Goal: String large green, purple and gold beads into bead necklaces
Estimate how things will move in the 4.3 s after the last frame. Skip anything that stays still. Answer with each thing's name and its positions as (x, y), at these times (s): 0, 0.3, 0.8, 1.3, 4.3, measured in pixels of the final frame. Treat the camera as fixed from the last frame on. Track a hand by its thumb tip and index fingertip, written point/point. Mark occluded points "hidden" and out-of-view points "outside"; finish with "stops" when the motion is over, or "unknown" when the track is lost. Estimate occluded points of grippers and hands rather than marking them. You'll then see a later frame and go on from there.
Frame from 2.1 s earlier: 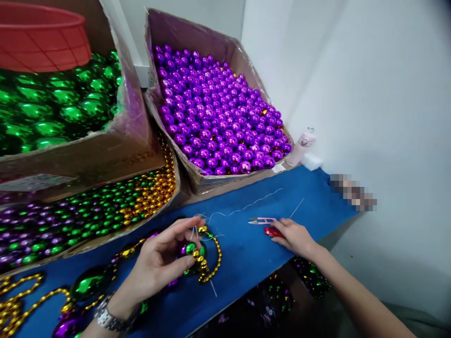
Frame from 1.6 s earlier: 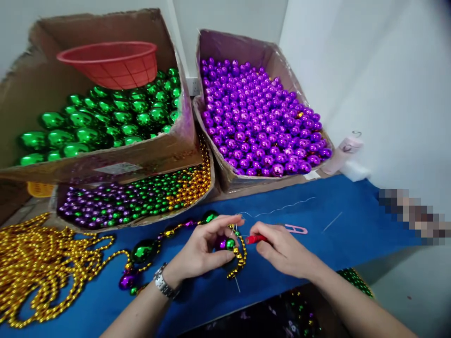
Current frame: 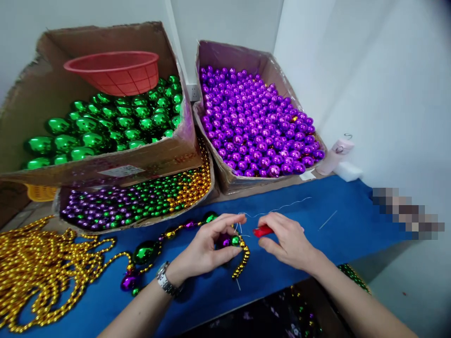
green, purple and gold bead necklace: (176, 239) (199, 259) (180, 199) (166, 126) hidden
red lighter: (264, 231) (271, 241) (274, 239) stops
left hand: (241, 250)/(246, 218) (242, 220)/(238, 181) unknown
right hand: (257, 238)/(259, 232) (261, 243)/(256, 226) (238, 215)/(238, 193) (251, 192)/(258, 172) unknown

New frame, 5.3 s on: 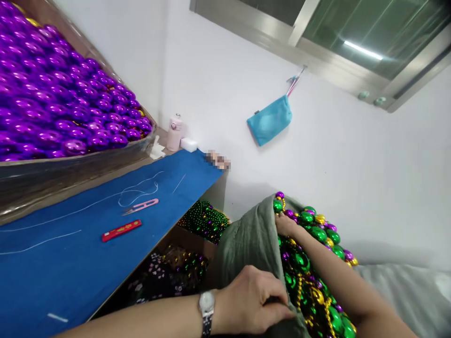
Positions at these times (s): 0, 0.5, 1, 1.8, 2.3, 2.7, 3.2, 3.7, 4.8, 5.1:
white thread: (99, 201) (99, 201) (99, 201) (99, 201) (99, 201) (101, 200) (105, 202) (117, 185) outside outside
left hand: (295, 321)/(286, 316) (270, 315)/(273, 310) (220, 298)/(227, 283) outside outside outside/(4, 327) (30, 283)/(49, 284) (121, 181)/(126, 190) outside outside

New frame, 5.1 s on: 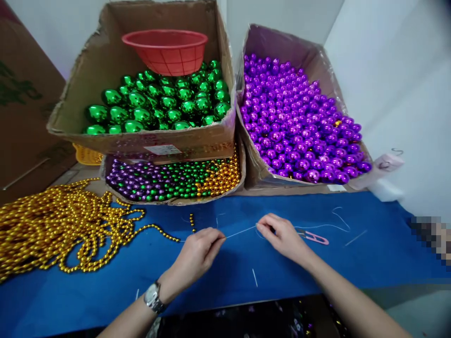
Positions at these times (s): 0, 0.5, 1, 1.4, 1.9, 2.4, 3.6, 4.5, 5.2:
long gold bead strand: (63, 227) (63, 227) (63, 227) (63, 227) (63, 227) (2, 239) outside hidden hidden
white thread: (257, 226) (272, 230) (270, 235) (270, 235) (270, 235) (272, 234) (264, 234) (249, 266) (283, 237)
left hand: (225, 241)/(227, 244) (194, 236)/(197, 232) (184, 219)/(178, 221) (181, 217)/(181, 218) (180, 217)/(173, 222) (178, 213)/(178, 216) (215, 236)/(209, 228) (216, 239)/(218, 240) (221, 245)/(222, 252)
right hand: (260, 226)/(261, 233) (246, 241)/(241, 237) (223, 271)/(221, 264) (226, 268)/(227, 267) (231, 255)/(228, 255) (239, 243)/(240, 248) (222, 254)/(217, 254) (244, 220)/(240, 228) (225, 258)/(223, 259)

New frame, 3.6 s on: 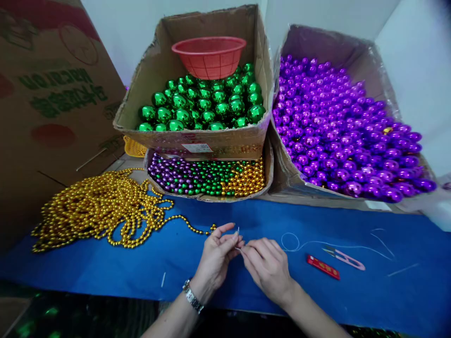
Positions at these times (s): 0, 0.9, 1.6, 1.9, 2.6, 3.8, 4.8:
long gold bead strand: (102, 208) (94, 211) (93, 213) (94, 216) (94, 214) (92, 215) (92, 217)
white thread: (291, 242) (275, 272) (315, 249) (311, 251) (308, 252) (271, 274) (273, 272)
left hand: (240, 235)/(233, 226) (243, 238)/(243, 240) (248, 245)/(247, 253) (246, 242)/(244, 251) (246, 241)/(246, 250) (234, 240)/(239, 241) (216, 262)/(219, 260)
right hand: (245, 254)/(240, 253) (273, 224)/(268, 232) (250, 259)/(248, 260) (253, 253)/(250, 257) (251, 248)/(244, 241) (293, 213)/(289, 215) (266, 244)/(273, 247)

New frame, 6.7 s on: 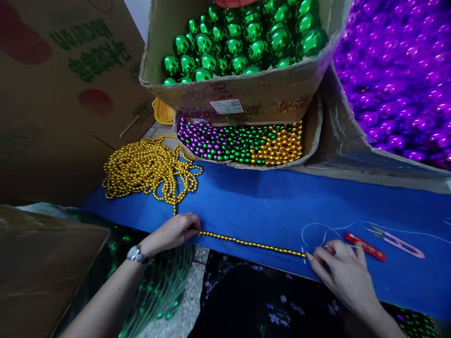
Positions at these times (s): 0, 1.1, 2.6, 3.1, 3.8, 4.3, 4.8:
pink thread snips: (398, 242) (398, 242) (396, 234) (311, 210) (329, 201) (325, 204) outside
short gold bead strand: (252, 244) (264, 203) (364, 193) (364, 193) (364, 193) (364, 193) (353, 190)
long gold bead strand: (148, 171) (145, 166) (183, 163) (175, 161) (162, 158) (257, 202) (257, 202)
white thread: (321, 231) (315, 235) (429, 212) stops
left hand: (199, 230)/(198, 233) (211, 199)/(213, 201) (208, 187)/(202, 190) unknown
right hand: (311, 257)/(317, 259) (323, 211)/(328, 215) (394, 236)/(387, 227) (308, 214)/(306, 204) (317, 204)/(319, 198) (319, 208)/(319, 205) outside

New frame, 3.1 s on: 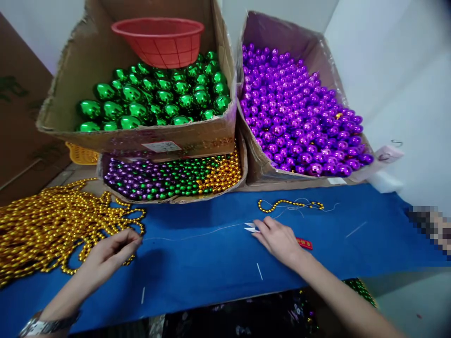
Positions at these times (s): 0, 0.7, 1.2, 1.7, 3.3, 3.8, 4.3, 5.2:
pink thread snips: (256, 229) (269, 216) (267, 220) (368, 251) (390, 310) (370, 291) (372, 292) (358, 261)
short gold bead strand: (289, 203) (289, 203) (289, 203) (283, 202) (281, 199) (282, 199) (284, 199) (260, 202)
long gold bead strand: (93, 224) (68, 229) (205, 239) stops
long thin needle: (357, 229) (357, 229) (357, 229) (357, 229) (357, 229) (357, 229) (357, 229) (367, 221)
right hand: (256, 234)/(254, 224) (262, 221)/(263, 214) (263, 225)/(263, 222) (344, 255)/(339, 252) (374, 311)/(376, 318) (366, 296)/(353, 287) (365, 289)/(353, 284) (353, 235)/(351, 231)

